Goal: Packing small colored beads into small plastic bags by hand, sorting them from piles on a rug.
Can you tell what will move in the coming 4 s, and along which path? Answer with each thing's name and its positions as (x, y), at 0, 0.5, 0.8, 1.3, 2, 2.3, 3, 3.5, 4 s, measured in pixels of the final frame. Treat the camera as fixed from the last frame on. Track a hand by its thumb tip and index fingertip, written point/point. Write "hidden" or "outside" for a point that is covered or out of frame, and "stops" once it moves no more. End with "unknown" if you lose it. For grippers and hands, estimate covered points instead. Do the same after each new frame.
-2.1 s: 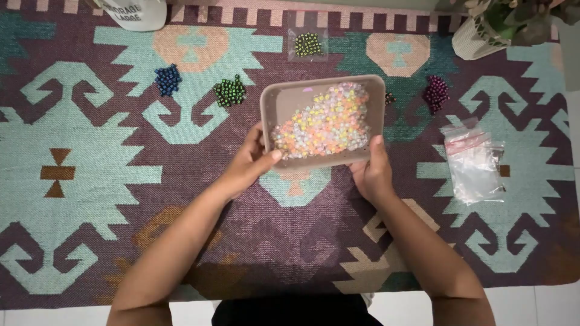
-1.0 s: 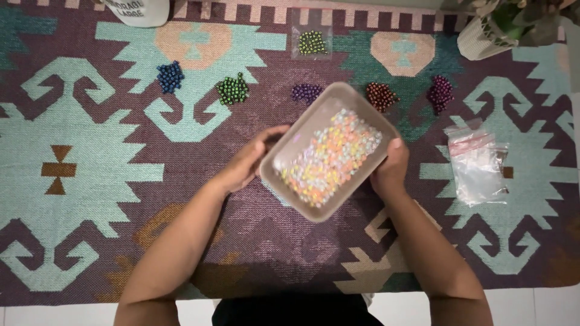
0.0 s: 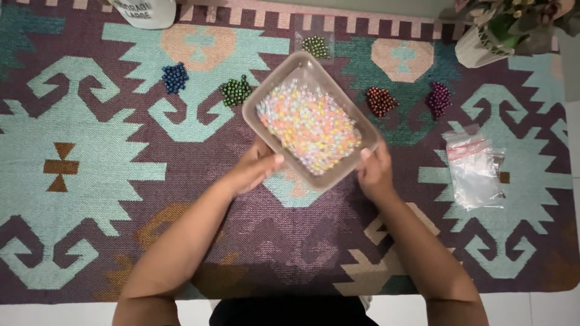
beige plastic tray of pastel beads: (311, 121) (325, 145) (318, 131) (338, 149) (318, 124) (315, 125) (320, 133) stops
left hand: (285, 155)/(281, 122) (280, 150)/(286, 131) (273, 148)/(279, 132) (282, 148)/(293, 134) (262, 133)/(266, 114) (261, 133)/(263, 108) (264, 145)/(257, 101) (263, 143)/(257, 102) (262, 140)/(264, 106)
right hand: (362, 151)/(358, 133) (391, 149)/(387, 117) (363, 154)/(377, 120) (413, 140)/(383, 134) (376, 142)/(371, 125) (365, 151)/(369, 124) (353, 157)/(366, 126) (352, 158)/(365, 124) (372, 145)/(360, 116)

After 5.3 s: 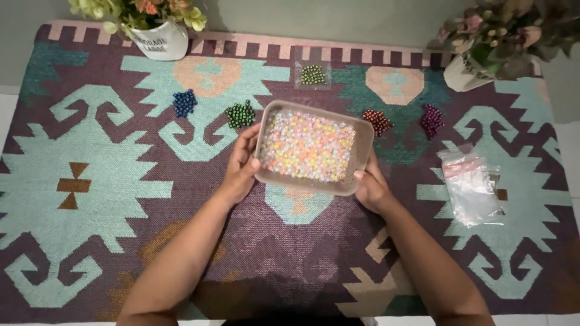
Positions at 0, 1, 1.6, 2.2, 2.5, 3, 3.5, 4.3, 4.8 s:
beige plastic tray of pastel beads: (314, 148) (315, 182) (315, 181) (315, 183) stops
small clear zip bag: hidden hidden hidden hidden hidden (464, 173) (467, 174) (463, 134) (318, 86)
left hand: (257, 161)/(260, 127) (271, 167)/(274, 144) (271, 167)/(273, 139) (271, 171)/(273, 142) (271, 170)/(271, 142) (271, 172)/(272, 143) (270, 175)/(273, 146) (289, 143)/(293, 124) (311, 94)/(312, 91)
right hand: (354, 174)/(357, 134) (358, 179)/(346, 181) (353, 184)/(351, 189) (389, 174)/(391, 172) (461, 180)/(487, 163) (463, 184)/(484, 167) (467, 181)/(498, 165) (441, 133)/(462, 114) (316, 94)/(326, 67)

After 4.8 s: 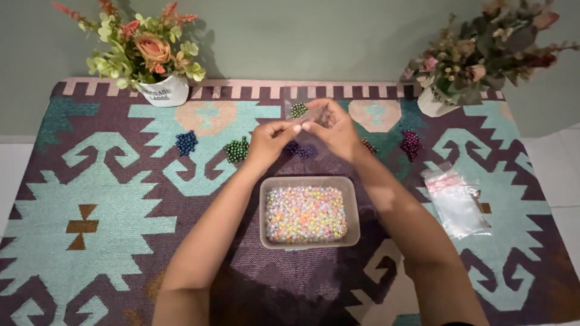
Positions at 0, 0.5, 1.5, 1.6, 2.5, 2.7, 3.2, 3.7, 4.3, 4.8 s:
small clear zip bag: (305, 120) (300, 130) (293, 144) stops
left hand: (300, 128)/(300, 125) (294, 132)/(294, 131) (296, 163)/(299, 131) (297, 164)/(301, 137) (296, 155)/(292, 133) stops
right hand: (304, 127)/(311, 104) (303, 140)/(305, 133) (303, 159)/(305, 162) (303, 160)/(300, 164) (314, 157)/(309, 135) (314, 157)/(308, 141) (308, 145)/(308, 133) (312, 160)/(304, 134) (311, 151)/(308, 137) (307, 141)/(304, 120)

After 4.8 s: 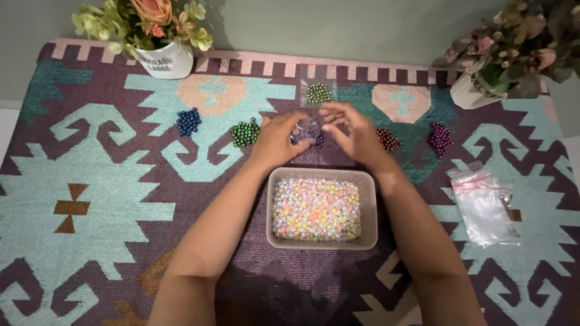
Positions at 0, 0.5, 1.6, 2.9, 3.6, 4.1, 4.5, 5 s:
small clear zip bag: (304, 131) (304, 131) (297, 122) (304, 126) (301, 124) (303, 130) (293, 119) (292, 118)
bunch of dark purple beads: (319, 139) (319, 140) (315, 139) (316, 132) (315, 134) (308, 133) (310, 136) (306, 133)
left hand: (312, 145)/(310, 122) (312, 143)/(310, 120) (308, 132)/(304, 110) (313, 138)/(309, 115) (312, 137)/(306, 113) (314, 140)/(313, 117) (308, 128)/(300, 106) (307, 125)/(298, 104)
right hand: (325, 128)/(324, 104) (322, 141)/(317, 118) (317, 145)/(310, 131) (325, 125)/(322, 117) (317, 138)/(315, 134) (313, 136)/(313, 129) (311, 141)/(306, 124) (310, 147)/(304, 141)

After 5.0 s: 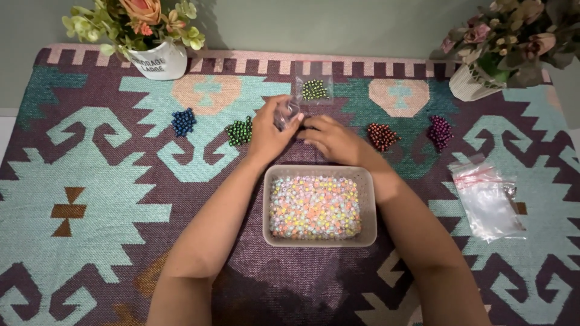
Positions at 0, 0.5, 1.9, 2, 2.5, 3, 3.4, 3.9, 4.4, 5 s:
small clear zip bag: (286, 114) (294, 120) (298, 122) (298, 122) (302, 124) (293, 117) (284, 112) (293, 119) (297, 126) (297, 121)
bunch of dark purple beads: (302, 129) (307, 129) (323, 134) (324, 134) (316, 128) (290, 121) (282, 117) (289, 123) (294, 132) (291, 126)
left hand: (302, 121)/(292, 100) (305, 129)/(301, 106) (308, 132)/(303, 110) (309, 132)/(303, 110) (311, 134)/(307, 113) (305, 124)/(297, 103) (299, 118)/(289, 100) (305, 128)/(299, 106) (312, 135)/(307, 117) (308, 132)/(302, 110)
right hand: (306, 143)/(301, 138) (312, 136)/(309, 134) (322, 141)/(318, 133) (322, 142)/(320, 134) (321, 129)/(318, 123) (320, 121)/(315, 111) (301, 152)/(291, 142) (317, 136)/(314, 138) (314, 129)/(306, 127) (333, 157)/(318, 127)

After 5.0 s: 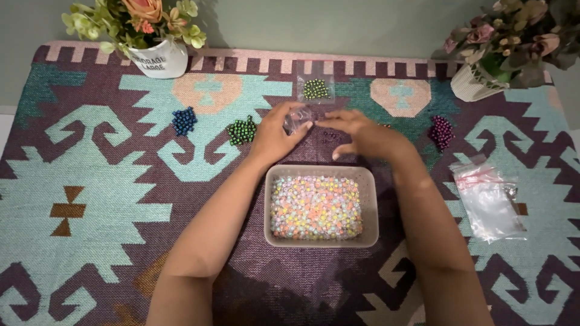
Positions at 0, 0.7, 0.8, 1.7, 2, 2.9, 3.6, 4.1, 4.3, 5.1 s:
beige plastic tray of pastel beads: (321, 206) (321, 206) (321, 206) (321, 206) (321, 206) (321, 206) (316, 234) stops
right hand: (334, 158)/(319, 127) (327, 127)/(319, 122) (316, 131)/(308, 126) (310, 151)/(304, 141) (317, 139)/(315, 138) (334, 172)/(334, 175) (346, 167)/(343, 164) (324, 186)/(321, 184) (310, 179)/(309, 180) (325, 200)/(309, 189)

